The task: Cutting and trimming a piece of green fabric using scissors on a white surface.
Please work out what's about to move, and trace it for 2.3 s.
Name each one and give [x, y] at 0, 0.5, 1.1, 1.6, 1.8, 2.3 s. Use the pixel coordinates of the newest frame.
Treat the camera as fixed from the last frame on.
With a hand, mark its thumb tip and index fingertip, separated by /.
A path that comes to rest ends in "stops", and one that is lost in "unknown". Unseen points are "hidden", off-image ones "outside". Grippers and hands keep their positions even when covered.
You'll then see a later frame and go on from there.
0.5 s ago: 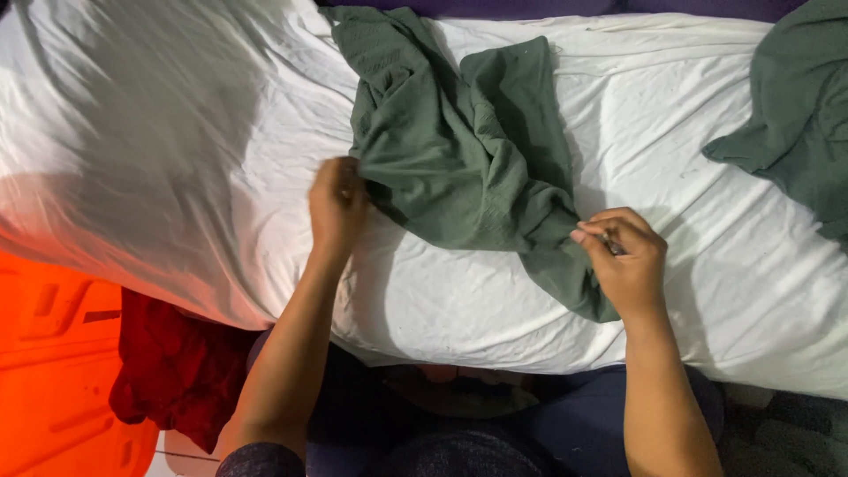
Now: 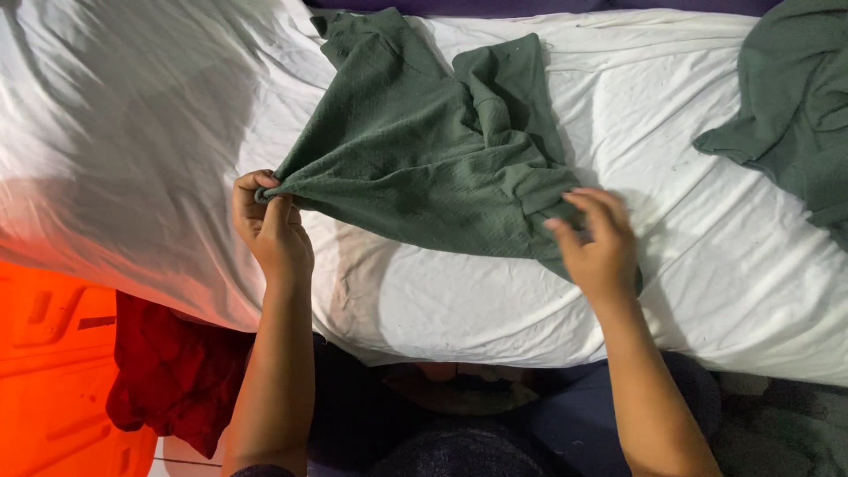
small green fabric garment: [440, 156] [437, 157] [436, 172] [438, 186] [430, 203] [464, 226]
small thread-snip scissors: hidden hidden [451, 337] [565, 213] [549, 220] [681, 252]
left hand: [284, 190]/[270, 187] [272, 178]/[261, 177] [430, 234]/[417, 195] [466, 317]/[452, 320] [460, 344]/[457, 334] [361, 213]/[304, 178]
right hand: [549, 217]/[567, 197] [544, 216]/[560, 196] [452, 330]/[443, 320] [536, 210]/[551, 192] [516, 220]/[530, 201] [627, 231]/[660, 221]

